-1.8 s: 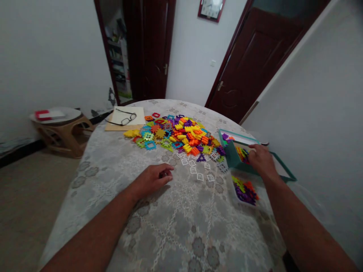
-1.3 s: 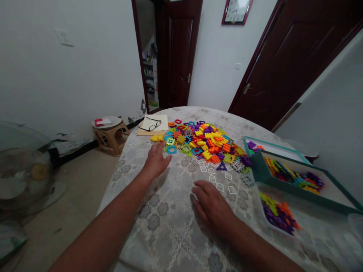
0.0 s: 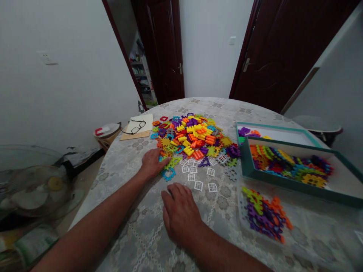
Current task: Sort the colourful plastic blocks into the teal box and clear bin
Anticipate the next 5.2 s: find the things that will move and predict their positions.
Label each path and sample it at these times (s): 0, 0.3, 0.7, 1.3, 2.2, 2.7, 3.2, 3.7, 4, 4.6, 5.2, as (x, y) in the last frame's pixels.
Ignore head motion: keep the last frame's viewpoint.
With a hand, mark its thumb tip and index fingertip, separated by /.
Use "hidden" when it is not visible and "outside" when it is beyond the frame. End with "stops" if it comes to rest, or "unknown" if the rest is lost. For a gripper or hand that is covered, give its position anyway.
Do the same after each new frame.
stack of blue and green gear pieces: (169, 173) (177, 173) (183, 172) (186, 174) (186, 174) (192, 173) (184, 172) (189, 170) (181, 173) (167, 158) (178, 172)
left hand: (169, 158)/(163, 151) (174, 163)/(171, 154) (180, 164)/(178, 157) (177, 170)/(178, 161) (173, 166)/(175, 161) (176, 170)/(179, 164) (180, 175)/(183, 166) (175, 166)/(177, 157) (176, 169)/(181, 160) (166, 159)/(165, 151) (174, 175)/(178, 163)
right hand: (165, 207)/(162, 194) (171, 200)/(172, 189) (185, 189)/(185, 182) (191, 182)/(190, 173) (191, 182)/(187, 175) (192, 177)/(193, 165) (183, 179)/(185, 164) (192, 173)/(194, 164) (188, 177)/(185, 167) (167, 201)/(165, 189) (189, 177)/(189, 164)

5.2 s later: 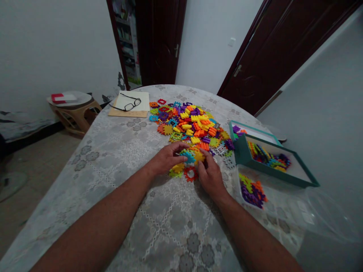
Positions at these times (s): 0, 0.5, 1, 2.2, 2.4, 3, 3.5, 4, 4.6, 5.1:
stack of blue and green gear pieces: (189, 157) (190, 157) (222, 149) hidden hidden hidden hidden hidden hidden hidden
stack of yellow and green gear pieces: (177, 170) (177, 170) (177, 170) (177, 170) (177, 170) (173, 169) (185, 157) (190, 153) (190, 155) (182, 151)
left hand: (187, 159)/(190, 148) (189, 159)/(194, 150) (187, 153)/(186, 148) (180, 149)/(180, 148) (180, 149)/(181, 149) (177, 148)/(180, 149) (183, 160)/(188, 157) (184, 154)/(186, 150) (182, 153)/(184, 149) (180, 152)/(179, 151)
right hand: (200, 162)/(199, 150) (195, 165)/(192, 151) (226, 155)/(227, 147) (279, 153)/(277, 151) (281, 148)/(277, 142) (174, 178)/(176, 167) (187, 161)/(187, 160) (199, 155)/(197, 159) (198, 155)/(197, 159) (191, 169)/(193, 165)

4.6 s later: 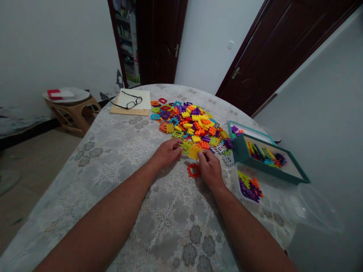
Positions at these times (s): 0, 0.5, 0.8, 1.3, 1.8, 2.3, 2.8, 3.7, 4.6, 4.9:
stack of yellow and green gear pieces: (192, 152) (185, 147) (183, 147) (187, 157) (186, 157) (186, 160) stops
red-orange ring gear: (194, 170) (192, 171) (193, 170) (190, 159) hidden hidden hidden hidden hidden hidden
lime green gear piece: hidden (197, 152) (197, 152) (198, 153) (200, 154) (201, 154) (204, 154) (188, 158) hidden hidden
left hand: (184, 150)/(186, 147) (182, 149)/(181, 149) (182, 150)/(182, 148) (183, 157)/(186, 157) (182, 160)/(187, 158) (185, 163)/(188, 161) (186, 164)/(188, 162) (184, 163)/(188, 156) stops
right hand: (200, 153)/(198, 156) (193, 166)/(195, 162) (194, 173)/(197, 170) (195, 159)/(194, 159) (199, 158)/(195, 154) (201, 160)/(203, 157) (206, 158)/(206, 158) (194, 163)/(191, 163) (199, 156)/(198, 159) (193, 159)/(192, 163)

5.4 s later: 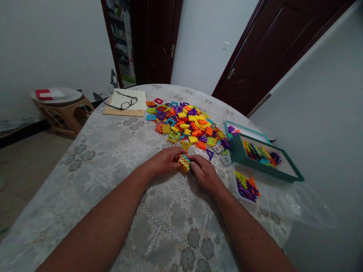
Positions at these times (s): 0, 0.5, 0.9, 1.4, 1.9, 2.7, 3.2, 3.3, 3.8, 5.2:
stack of yellow and green gear pieces: (184, 162) (186, 160) (195, 159) (279, 147) (269, 155) (273, 159) hidden hidden hidden hidden
left hand: (181, 165)/(188, 156) (181, 165)/(189, 158) (187, 163)/(189, 152) (187, 162)/(189, 156) (185, 163)/(188, 157) (185, 163)/(188, 158) (174, 145)/(175, 141) (172, 146)/(174, 138) (177, 157)/(180, 156) unknown
right hand: (191, 163)/(185, 159) (186, 166)/(184, 158) (196, 162)/(195, 155) (277, 147)/(283, 145) (266, 154)/(270, 152) (266, 154)/(272, 153) (265, 144)/(269, 141) (248, 146)/(249, 142) (185, 159)/(185, 158) (193, 157)/(190, 153)

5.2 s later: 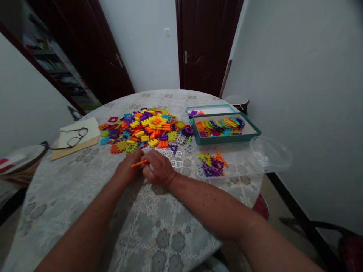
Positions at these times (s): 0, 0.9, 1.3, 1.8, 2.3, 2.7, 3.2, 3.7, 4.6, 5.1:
bunch of orange and yellow flat pieces: (140, 162) (138, 173) (138, 170) (142, 173) (178, 153) (213, 162) hidden hidden (220, 173) (220, 173)
handful of yellow, orange and purple blocks: hidden hidden hidden hidden hidden (149, 147) (154, 144) (151, 146) (148, 150) (189, 104)
right hand: (148, 164)/(144, 163) (145, 174)/(142, 172) (146, 172)/(138, 166) (139, 180)/(134, 174) (183, 159)/(174, 156) (216, 157)/(209, 151) (162, 145)/(163, 137) (162, 146)/(164, 142) (152, 151)/(151, 149) (185, 105)/(187, 105)

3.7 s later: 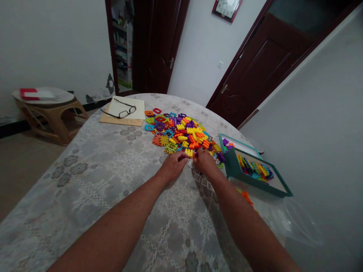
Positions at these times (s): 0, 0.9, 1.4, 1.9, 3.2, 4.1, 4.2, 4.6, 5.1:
handful of yellow, orange and purple blocks: (191, 153) (186, 155) (237, 135) (230, 145) stops
left hand: (187, 160)/(189, 159) (188, 159)/(189, 154) (186, 158)/(187, 156) (184, 156)/(184, 155) (184, 163)/(187, 154) (184, 160)/(186, 156) (182, 157)/(184, 154) (184, 155)/(183, 153) (187, 166)/(189, 162)
right hand: (196, 158)/(198, 154) (188, 158)/(187, 155) (233, 134)/(234, 134) unknown

